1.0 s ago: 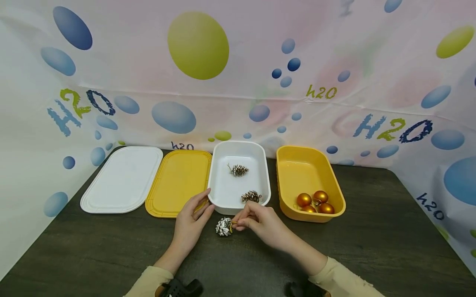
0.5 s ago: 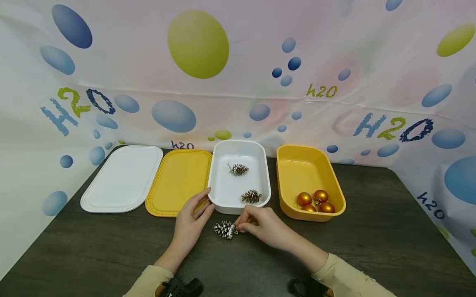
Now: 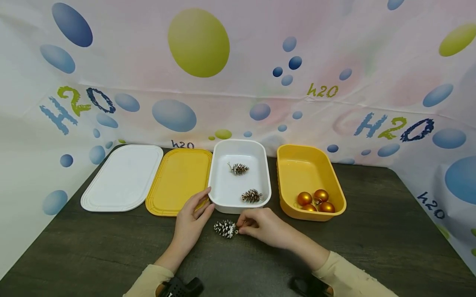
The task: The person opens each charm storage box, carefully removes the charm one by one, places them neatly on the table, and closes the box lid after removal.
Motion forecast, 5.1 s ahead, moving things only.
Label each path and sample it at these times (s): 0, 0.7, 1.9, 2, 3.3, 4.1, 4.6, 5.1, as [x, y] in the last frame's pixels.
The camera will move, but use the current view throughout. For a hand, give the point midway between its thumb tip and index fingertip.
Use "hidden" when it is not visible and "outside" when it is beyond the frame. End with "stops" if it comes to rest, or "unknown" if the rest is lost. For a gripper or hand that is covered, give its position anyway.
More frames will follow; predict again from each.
white-tipped pine cone ornament: [251, 196] [251, 196] [250, 195] [249, 195] [252, 200] [253, 227] [252, 230] [250, 230]
right hand: [238, 231] [248, 210] [247, 198] [248, 198] [247, 204] [251, 232] [249, 233] [245, 234]

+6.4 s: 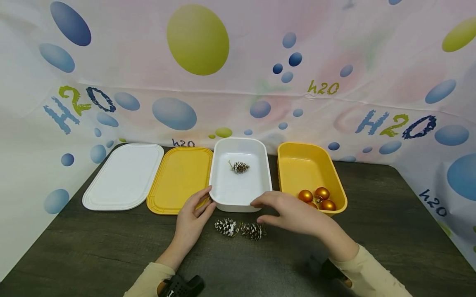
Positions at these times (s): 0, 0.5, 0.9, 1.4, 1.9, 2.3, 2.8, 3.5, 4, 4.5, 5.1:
white-tipped pine cone ornament: [240, 167] [240, 167] [240, 167] [240, 166] [239, 168] [239, 171] [237, 173] [243, 179] [260, 202] [278, 222] [281, 234]
right hand: [254, 215] [246, 181] [241, 171] [240, 165] [237, 169] [237, 172] [235, 175] [242, 181] [259, 204] [274, 225] [279, 237]

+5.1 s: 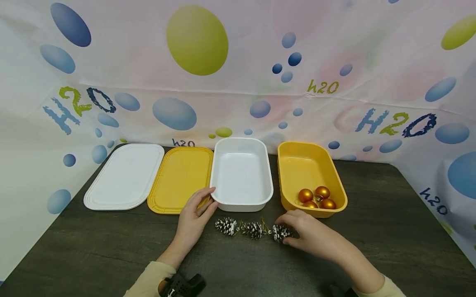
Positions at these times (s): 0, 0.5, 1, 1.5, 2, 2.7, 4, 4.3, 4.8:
left hand: [215, 197] [216, 197] [216, 197] [216, 197] [216, 197] [216, 196] [308, 175] [315, 182] [313, 191]
right hand: [279, 236] [278, 235] [278, 233] [287, 231] [324, 204] [334, 194] stops

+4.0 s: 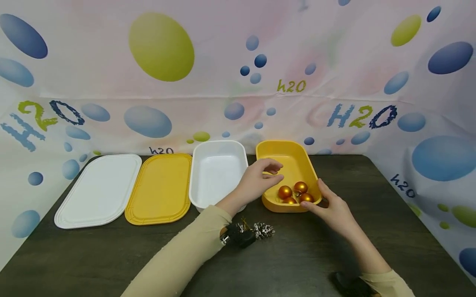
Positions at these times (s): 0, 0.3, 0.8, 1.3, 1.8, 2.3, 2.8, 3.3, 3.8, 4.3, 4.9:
golden ball ornament: [285, 192] [285, 192] [286, 192] [287, 190] [288, 188] [281, 188] [242, 218] [217, 243] [212, 248] stops
left hand: [283, 173] [292, 178] [291, 187] [289, 192] [291, 189] [283, 190] [243, 222] [217, 246] [212, 251] stops

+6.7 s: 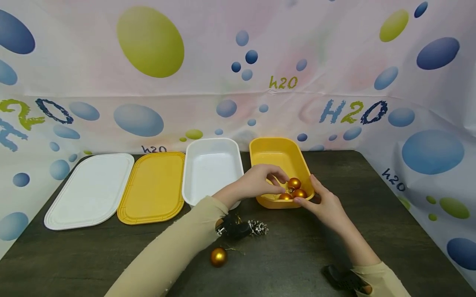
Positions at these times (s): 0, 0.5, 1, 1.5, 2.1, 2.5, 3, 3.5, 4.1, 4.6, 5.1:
golden ball ornament: [285, 197] [285, 197] [286, 196] [287, 195] [293, 183] [247, 208] [202, 237] [199, 243] stops
left hand: [286, 188] [291, 189] [288, 196] [289, 196] [292, 186] [249, 211] [205, 241] [204, 246] [204, 248] [204, 246] [201, 217]

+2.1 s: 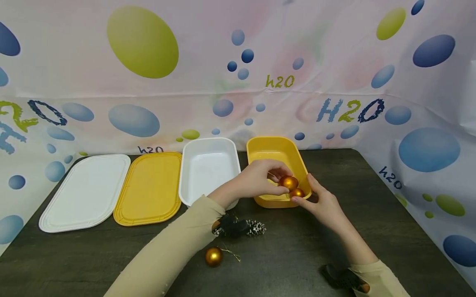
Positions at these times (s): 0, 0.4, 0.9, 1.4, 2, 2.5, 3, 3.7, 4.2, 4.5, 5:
golden ball ornament: [290, 183] [244, 210] [199, 239] [196, 245] [197, 246] [197, 245] [196, 246] [196, 246] hidden hidden hidden
left hand: [289, 186] [245, 213] [202, 243] [201, 248] [201, 249] [201, 247] [198, 219] [258, 174] [288, 168] [293, 175] [293, 181]

